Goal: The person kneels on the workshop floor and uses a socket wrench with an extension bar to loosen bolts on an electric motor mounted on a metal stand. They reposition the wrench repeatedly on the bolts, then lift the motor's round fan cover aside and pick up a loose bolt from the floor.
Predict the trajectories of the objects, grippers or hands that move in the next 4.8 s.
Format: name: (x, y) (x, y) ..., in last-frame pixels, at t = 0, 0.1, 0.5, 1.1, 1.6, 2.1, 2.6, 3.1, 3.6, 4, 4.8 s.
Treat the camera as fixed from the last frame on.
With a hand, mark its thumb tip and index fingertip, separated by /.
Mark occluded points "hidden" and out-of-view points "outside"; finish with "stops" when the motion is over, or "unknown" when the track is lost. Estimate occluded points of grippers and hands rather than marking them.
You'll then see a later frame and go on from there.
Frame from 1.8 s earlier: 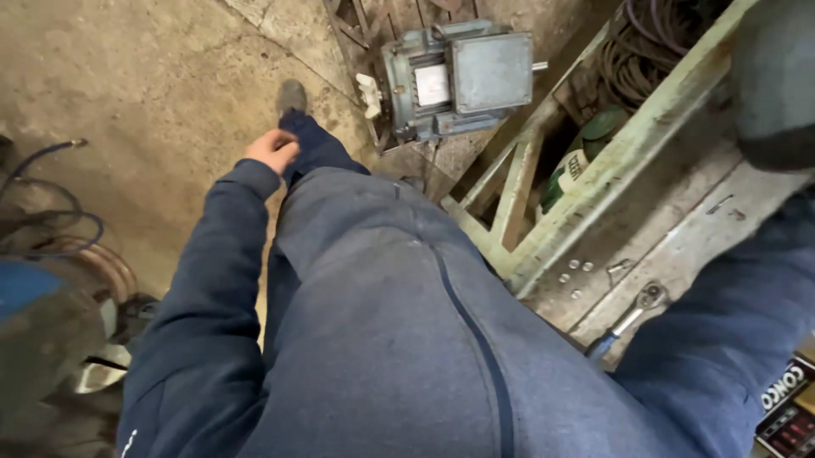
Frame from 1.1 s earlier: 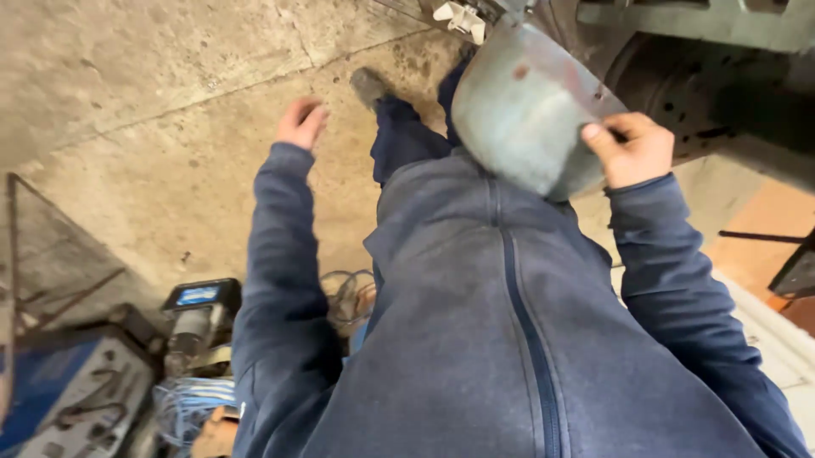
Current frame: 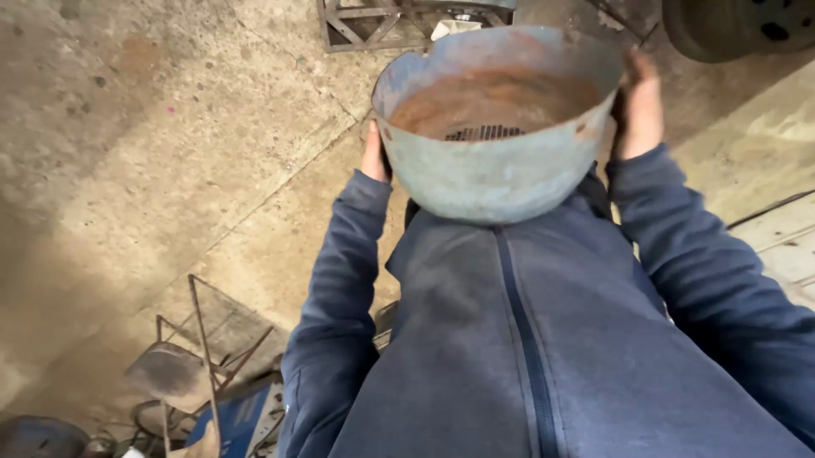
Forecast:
round grey metal fan cover: (497, 127) (501, 117) (477, 131) (510, 117) (538, 85) (513, 58) (514, 52) (500, 51) (500, 38) (515, 33) (523, 31)
left hand: (376, 121)/(405, 111) (385, 118)/(412, 107) (377, 110)/(405, 101) (430, 88)/(435, 77) (486, 42)/(470, 31) (479, 22)/(463, 10) (481, 17)/(465, 6) (465, 15)/(451, 4) (470, 9)/outside outside outside
right hand: (646, 80)/(598, 69) (627, 94)/(578, 89) (614, 126)/(563, 127) (613, 106)/(575, 110) (596, 77)/(570, 83) (596, 38)/(567, 54) (617, 36)/(588, 56) (619, 17)/(592, 38) (598, 1)/(574, 23) outside/(566, 15) (568, 7)/(550, 31)

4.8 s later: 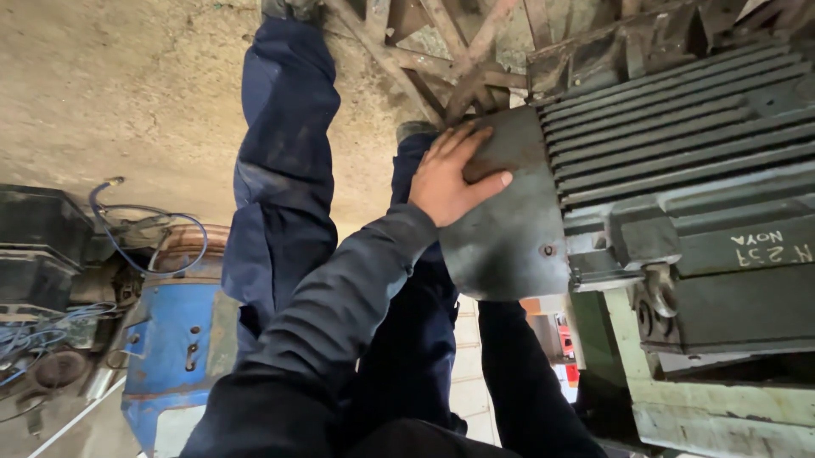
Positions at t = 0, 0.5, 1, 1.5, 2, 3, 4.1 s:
round grey metal fan cover: (503, 207) (523, 206) (532, 217) (535, 218) (528, 219) outside outside
left hand: (505, 182)/(487, 131) (522, 164)/(508, 119) (530, 164)/(516, 120) (536, 162)/(518, 120) (525, 161)/(507, 118) (313, 89)/(306, 72) (359, 8)/outside
right hand: (559, 201)/(536, 181) (559, 254)/(541, 230) (548, 275)/(530, 252) (546, 277)/(528, 254) (538, 257)/(520, 236) (468, 233)/(465, 219) (610, 283)/(621, 273)

